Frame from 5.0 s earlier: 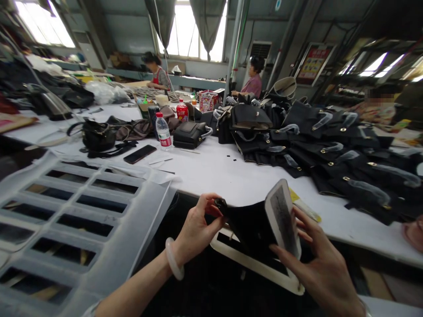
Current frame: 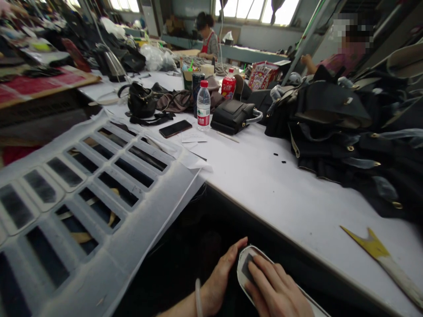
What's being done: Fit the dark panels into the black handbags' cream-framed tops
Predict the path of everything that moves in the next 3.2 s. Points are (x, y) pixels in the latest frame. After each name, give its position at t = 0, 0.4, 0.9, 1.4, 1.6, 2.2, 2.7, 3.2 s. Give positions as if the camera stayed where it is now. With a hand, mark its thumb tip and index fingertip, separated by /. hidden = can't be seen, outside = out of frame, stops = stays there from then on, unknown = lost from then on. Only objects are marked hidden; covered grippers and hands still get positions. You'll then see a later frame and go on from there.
dark panel with cream border: (272, 292) (286, 305) outside outside outside outside outside outside
black handbag with cream rim: (268, 299) (279, 311) outside outside outside outside outside outside
left hand: (236, 247)/(247, 239) (236, 247)/(249, 242) (245, 251)/(250, 241) (256, 249)/(254, 261) (251, 245)/(257, 252) (237, 241)/(251, 249) (239, 246)/(250, 248) (239, 248)/(250, 248)

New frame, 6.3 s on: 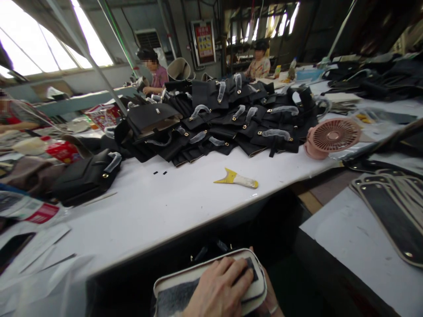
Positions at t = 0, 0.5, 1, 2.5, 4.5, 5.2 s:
dark panel with cream border: (206, 288) (205, 291) (201, 295) (198, 291) (209, 290) (205, 288)
black handbag with cream rim: (209, 295) (208, 301) (207, 306) (198, 305) (209, 297) (206, 294)
left hand: (249, 299)/(256, 274) (255, 306)/(261, 276) (247, 306)/(257, 284) (152, 283)/(157, 257) (234, 281)/(236, 255) (229, 266)/(233, 260)

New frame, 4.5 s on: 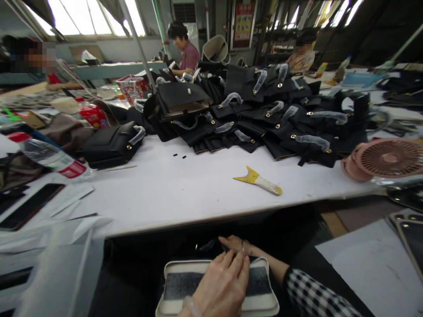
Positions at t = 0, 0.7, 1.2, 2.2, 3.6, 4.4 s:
dark panel with cream border: (218, 284) (215, 282) (217, 285) (201, 289) (199, 286) (209, 291)
black handbag with cream rim: (218, 291) (216, 288) (216, 300) (201, 297) (200, 294) (210, 301)
left hand: (246, 284)/(250, 258) (244, 269)/(247, 263) (226, 278)/(232, 270) (176, 247)/(184, 251) (184, 245)/(184, 255) (188, 268)/(186, 266)

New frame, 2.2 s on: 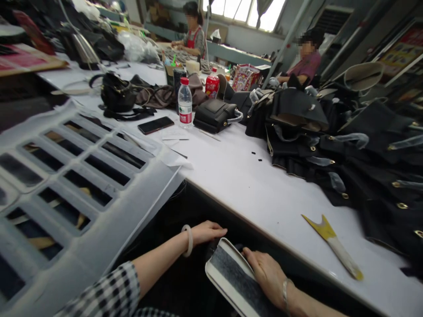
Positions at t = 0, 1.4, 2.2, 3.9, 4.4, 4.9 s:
dark panel with cream border: (237, 282) (235, 278) (252, 295) (264, 300) (264, 301) (261, 297)
black handbag with cream rim: (235, 289) (234, 285) (250, 303) outside outside outside
left hand: (230, 230)/(228, 237) (233, 233)/(227, 240) (241, 258)/(235, 253) outside outside outside
right hand: (245, 247)/(244, 271) (235, 248)/(227, 234) (250, 265)/(240, 253) unknown

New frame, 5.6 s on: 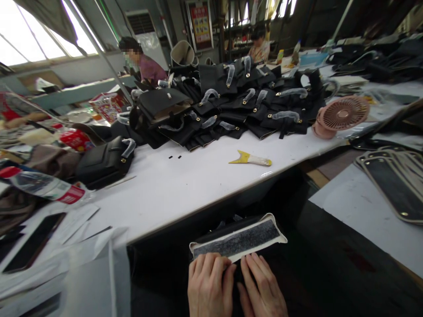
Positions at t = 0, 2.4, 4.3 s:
black handbag with cream rim: (237, 262) (244, 239) (242, 246)
yellow forked tool with taped handle: (251, 159) (251, 159) (309, 257)
left hand: (227, 263)/(230, 269) (234, 266)/(236, 212) (283, 239)/(292, 241)

